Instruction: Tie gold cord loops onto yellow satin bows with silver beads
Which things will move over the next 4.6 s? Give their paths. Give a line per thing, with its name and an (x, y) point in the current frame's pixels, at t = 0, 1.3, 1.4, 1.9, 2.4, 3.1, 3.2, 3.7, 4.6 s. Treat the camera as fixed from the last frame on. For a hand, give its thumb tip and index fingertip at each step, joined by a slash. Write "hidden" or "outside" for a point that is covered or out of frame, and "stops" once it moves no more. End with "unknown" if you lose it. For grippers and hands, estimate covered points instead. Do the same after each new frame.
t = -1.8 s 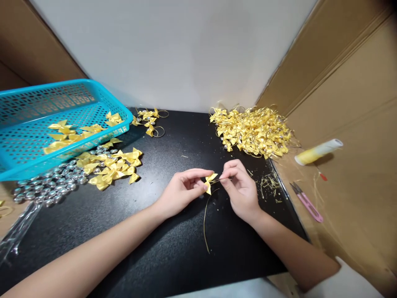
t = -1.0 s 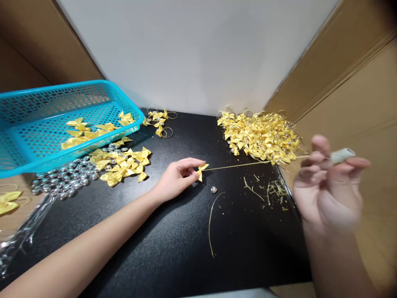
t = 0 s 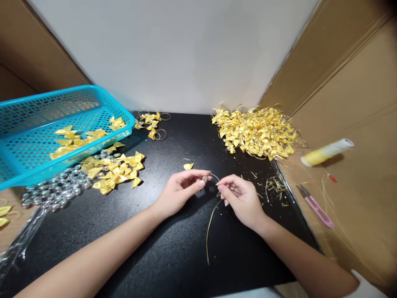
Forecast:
silver bead: (205, 179) (208, 189) (209, 189) (210, 190) (210, 192) (211, 192) (212, 193) (211, 191) (210, 188)
left hand: (206, 183)/(210, 176) (209, 190)/(209, 183) (210, 190)/(209, 184) (211, 192)/(211, 187) (211, 196)/(208, 190) (210, 198)/(215, 193) (211, 198)/(215, 194) (210, 195)/(214, 193) (210, 193)/(209, 188)
right hand: (218, 186)/(218, 189) (214, 191)/(213, 196) (214, 191)/(213, 196) (214, 191)/(213, 196) (215, 191)/(215, 197) (216, 193)/(214, 197) (216, 193)/(215, 197) (216, 190)/(213, 196) (217, 190)/(217, 189)

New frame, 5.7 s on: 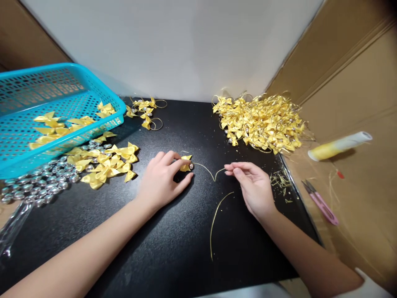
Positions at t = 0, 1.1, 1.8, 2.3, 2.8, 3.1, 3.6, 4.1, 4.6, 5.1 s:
yellow satin bow: (185, 163) (185, 164) (185, 164) (185, 164) (185, 164) (185, 164) (185, 164) (221, 178) (218, 182) (216, 181)
silver bead: (191, 166) (207, 186) (205, 188) (205, 190) (210, 189) (211, 189) (213, 190) (215, 183) (217, 176) (219, 177)
needle with gold thread: (213, 177) (211, 173) (210, 173) (210, 173) (210, 173) (211, 173) (209, 171) (168, 142) (191, 174) (207, 171)
left hand: (191, 174)/(190, 166) (210, 194)/(212, 183) (212, 196)/(210, 188) (212, 197)/(210, 189) (211, 196)/(218, 184) (209, 193)/(211, 190) (209, 190)/(211, 193) (109, 101)/(92, 104) (178, 157)/(178, 162) (222, 207)/(225, 210)
right hand: (233, 169)/(230, 167) (219, 189)/(217, 193) (218, 191)/(217, 198) (215, 189)/(214, 196) (214, 189)/(214, 195) (213, 189)/(214, 193) (207, 195)/(208, 190) (214, 181)/(213, 176) (218, 187)/(220, 169) (222, 198)/(221, 204)

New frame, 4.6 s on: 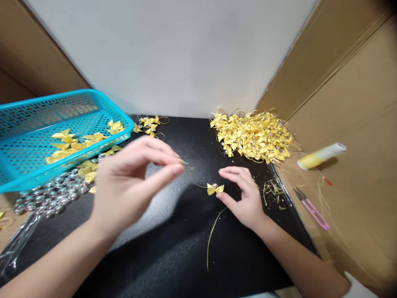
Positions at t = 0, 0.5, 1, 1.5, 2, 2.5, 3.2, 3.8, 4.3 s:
yellow satin bow: (215, 190) (213, 189) (215, 190) (211, 189) (207, 186) (201, 181) (208, 189) (209, 183) (205, 189)
needle with gold thread: (192, 180) (205, 180) (230, 183) (238, 173) (236, 186) (226, 196) (225, 206) (214, 189) hidden
left hand: (182, 167)/(182, 171) (219, 212)/(221, 214) (210, 194)/(205, 193) (210, 189)/(207, 187) (206, 187)/(205, 189) (200, 183)/(197, 176) (206, 195)/(209, 189) (205, 185)/(205, 182) (203, 190)/(204, 191)
right hand: (216, 194)/(216, 178) (219, 204)/(218, 209) (235, 179)/(235, 181) (280, 156)/(279, 156) (295, 176)/(286, 180) (252, 177)/(252, 182) (218, 192)/(217, 195) (217, 193)/(215, 196) (213, 199)/(215, 201)

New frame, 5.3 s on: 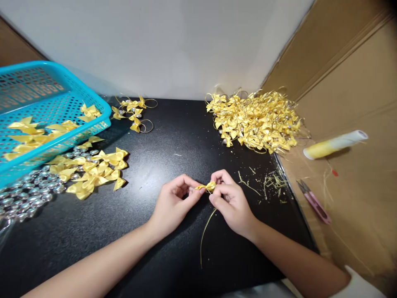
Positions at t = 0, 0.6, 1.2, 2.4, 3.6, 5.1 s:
yellow satin bow: (207, 187) (206, 188) (206, 192) (199, 179) (193, 180) (195, 184)
needle with gold thread: hidden hidden hidden (248, 160) (235, 219) (216, 155)
left hand: (204, 191)/(200, 192) (203, 193)/(200, 195) (202, 199)/(201, 202) (197, 182)/(192, 186) (192, 177)/(188, 179) (198, 191)/(196, 188)
right hand: (210, 197)/(219, 208) (211, 197)/(217, 210) (208, 202)/(213, 207) (341, 119)/(341, 128) (326, 245)/(319, 244) (248, 94)/(257, 103)

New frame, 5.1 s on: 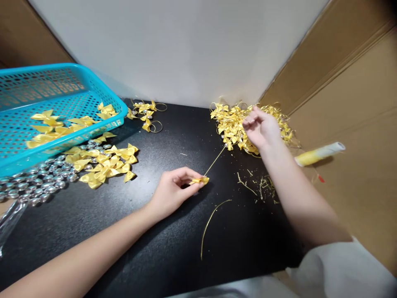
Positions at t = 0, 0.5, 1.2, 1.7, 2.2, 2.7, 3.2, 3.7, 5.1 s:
yellow satin bow: (200, 180) (199, 190) (199, 206) (199, 210) stops
needle with gold thread: (218, 156) (198, 162) stops
short gold cord: (207, 224) (207, 224) (207, 224) (211, 215) (199, 188) (200, 199) (198, 205) (200, 209) (199, 216)
left hand: (203, 185)/(201, 183) (202, 211)/(201, 210) (197, 218)/(201, 199) (198, 228)/(199, 228) (192, 191)/(195, 193) (194, 201)/(194, 202) (192, 203)/(194, 201) (192, 207)/(195, 210) (197, 207)/(199, 209)
right hand: (249, 106)/(256, 114) (197, 129)/(198, 130) (207, 183)/(207, 178) (225, 212)/(227, 218) (202, 202)/(202, 203) (203, 202)/(211, 197) (204, 201)/(210, 200) (200, 203)/(206, 192) (199, 205)/(200, 199)

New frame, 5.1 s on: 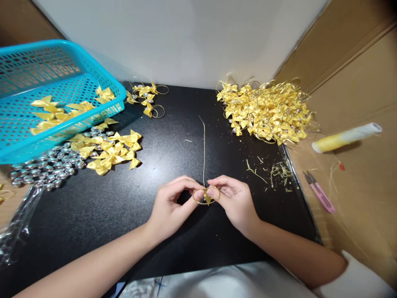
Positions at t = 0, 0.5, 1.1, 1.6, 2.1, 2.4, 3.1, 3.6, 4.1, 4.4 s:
yellow satin bow: (206, 197) (206, 197) (206, 197) (206, 197) (206, 197) (206, 197) (206, 197) (205, 195) (205, 196) (203, 185)
left hand: (204, 194)/(206, 196) (204, 192)/(205, 195) (203, 192)/(205, 195) (201, 192)/(205, 193) (202, 192)/(204, 195) (202, 191)/(203, 195) (201, 192)/(205, 196) (199, 195)/(202, 188) (199, 194)/(198, 197) (197, 189)/(195, 192)
right hand: (205, 192)/(206, 186) (204, 192)/(206, 191) (202, 196)/(202, 191) (210, 187)/(205, 192) (208, 188)/(204, 192) (209, 187)/(207, 196) (209, 187)/(203, 192) (209, 187)/(209, 196) stops

